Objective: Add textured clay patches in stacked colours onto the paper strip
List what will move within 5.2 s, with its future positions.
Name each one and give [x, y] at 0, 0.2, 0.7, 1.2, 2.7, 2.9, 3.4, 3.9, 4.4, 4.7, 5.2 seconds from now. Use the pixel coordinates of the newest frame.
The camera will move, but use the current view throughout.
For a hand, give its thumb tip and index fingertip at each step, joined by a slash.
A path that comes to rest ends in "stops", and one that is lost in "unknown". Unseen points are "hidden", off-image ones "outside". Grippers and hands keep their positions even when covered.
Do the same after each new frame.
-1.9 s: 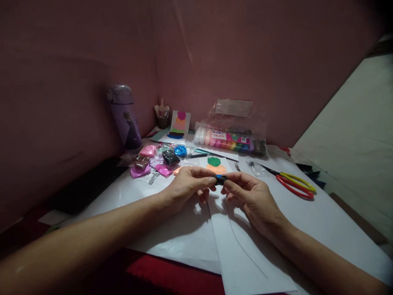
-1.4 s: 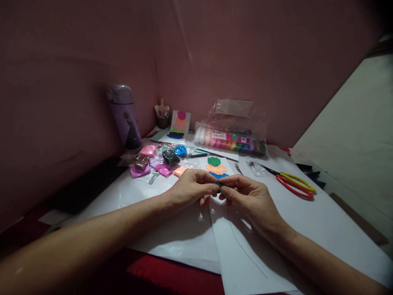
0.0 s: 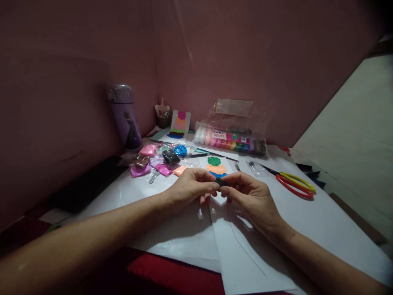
left hand: [223, 187]/[218, 190] [223, 189]/[219, 193] [219, 178]/[212, 185] [220, 177]/[216, 182] [222, 184]/[221, 184] [219, 179]/[216, 180] [222, 181]/[220, 185] [224, 189]/[217, 184] [221, 181]/[221, 181] [224, 189]/[219, 185] [223, 183]/[224, 185]
right hand: [220, 187]/[222, 183] [220, 186]/[222, 186] [230, 177]/[231, 180] [226, 179]/[226, 183] [224, 188]/[224, 186] [220, 190]/[223, 184] [220, 189]/[222, 188] [219, 186]/[221, 185] [222, 184]/[224, 184] [219, 187]/[221, 188] [221, 186]/[222, 188]

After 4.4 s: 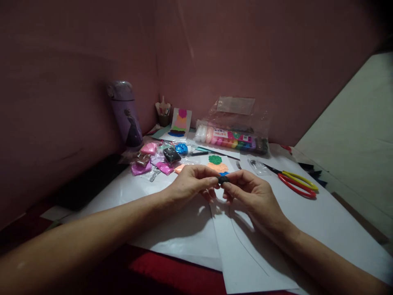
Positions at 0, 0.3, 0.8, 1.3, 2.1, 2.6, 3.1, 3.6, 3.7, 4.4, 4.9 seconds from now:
left hand: [223, 179]/[222, 180] [225, 187]/[220, 183] [225, 181]/[225, 184] [223, 189]/[221, 189] [226, 185]/[226, 181] [226, 186]/[224, 187] [216, 174]/[215, 175] [225, 184]/[222, 185] [225, 185]/[222, 188] [217, 173]/[217, 174] [224, 186]/[225, 185]
right hand: [223, 182]/[225, 182] [221, 185]/[222, 187] [223, 185]/[223, 187] [222, 185]/[225, 188] [222, 185]/[222, 181] [221, 186]/[222, 187] [231, 173]/[233, 175] [222, 185]/[221, 180] [220, 185]/[221, 183] [228, 176]/[229, 176] [221, 184]/[220, 181]

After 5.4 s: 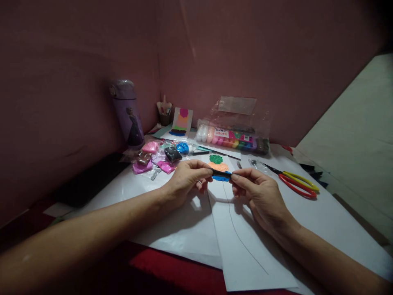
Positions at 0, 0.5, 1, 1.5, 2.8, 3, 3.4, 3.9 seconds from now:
small lump of black clay: [222, 174] [221, 179] [219, 188] [221, 182] [222, 182] [224, 175] [223, 178] [223, 181]
left hand: [215, 173]/[212, 174] [224, 183]/[224, 182] [224, 186]/[228, 185] [220, 184]/[221, 186] [224, 184]/[220, 184] [220, 176]/[214, 179] [227, 183]/[226, 184] [225, 185]/[221, 185]
right hand: [230, 175]/[233, 176] [221, 187]/[222, 180] [222, 182]/[223, 185] [224, 182]/[227, 183] [225, 181]/[227, 183] [231, 175]/[234, 177] [224, 182]/[225, 179] [224, 181]/[225, 183]

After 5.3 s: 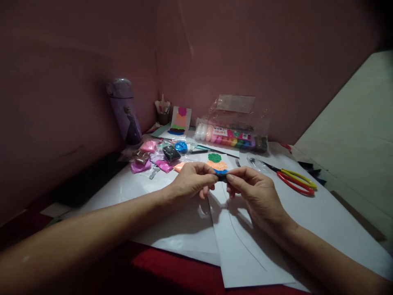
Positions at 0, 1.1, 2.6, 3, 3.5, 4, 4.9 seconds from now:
left hand: [220, 179]/[216, 181] [223, 188]/[223, 184] [221, 186]/[219, 183] [217, 173]/[215, 173] [226, 181]/[222, 184] [218, 179]/[217, 178] [223, 179]/[220, 180]
right hand: [227, 175]/[228, 177] [220, 182]/[223, 184] [222, 180]/[224, 182] [229, 171]/[229, 173] [218, 187]/[221, 183] [226, 178]/[230, 179] [225, 179]/[227, 178]

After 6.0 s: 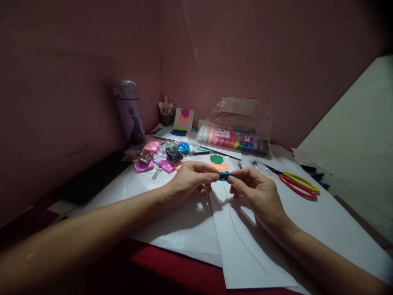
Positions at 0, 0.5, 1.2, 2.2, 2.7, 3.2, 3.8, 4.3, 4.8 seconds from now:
small lump of black clay: [224, 176] [223, 182] [225, 178] [223, 180] [225, 174] [222, 181] [222, 184] [223, 180] [220, 182]
left hand: [221, 177]/[221, 177] [227, 185]/[222, 185] [218, 177]/[217, 180] [224, 182]/[221, 185] [221, 174]/[223, 174] [226, 184]/[224, 189] [228, 192]/[229, 190] [220, 183]/[222, 185] [226, 188]/[219, 180]
right hand: [229, 176]/[231, 179] [221, 189]/[220, 183] [230, 178]/[233, 178] [225, 180]/[226, 183] [229, 176]/[229, 175] [222, 186]/[224, 182] [224, 182]/[228, 186] [228, 177]/[232, 182] [223, 184]/[225, 180]

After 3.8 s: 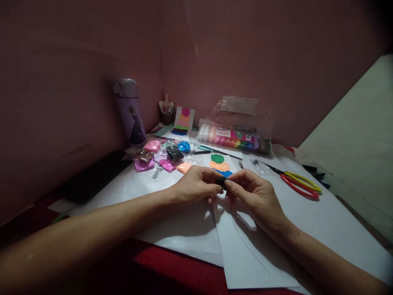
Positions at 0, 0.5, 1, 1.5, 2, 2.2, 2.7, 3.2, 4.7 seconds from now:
left hand: [230, 191]/[231, 189] [221, 183]/[224, 185] [227, 188]/[221, 180] [223, 185]/[224, 184] [223, 177]/[224, 172] [225, 180]/[228, 176] [224, 184]/[223, 183] [225, 178]/[224, 176] [230, 182]/[230, 180]
right hand: [226, 181]/[229, 185] [230, 177]/[234, 182] [224, 184]/[226, 179] [223, 184]/[224, 186] [233, 173]/[231, 175] [229, 178]/[223, 174] [225, 183]/[224, 183] [233, 174]/[234, 176] [226, 181]/[225, 179]

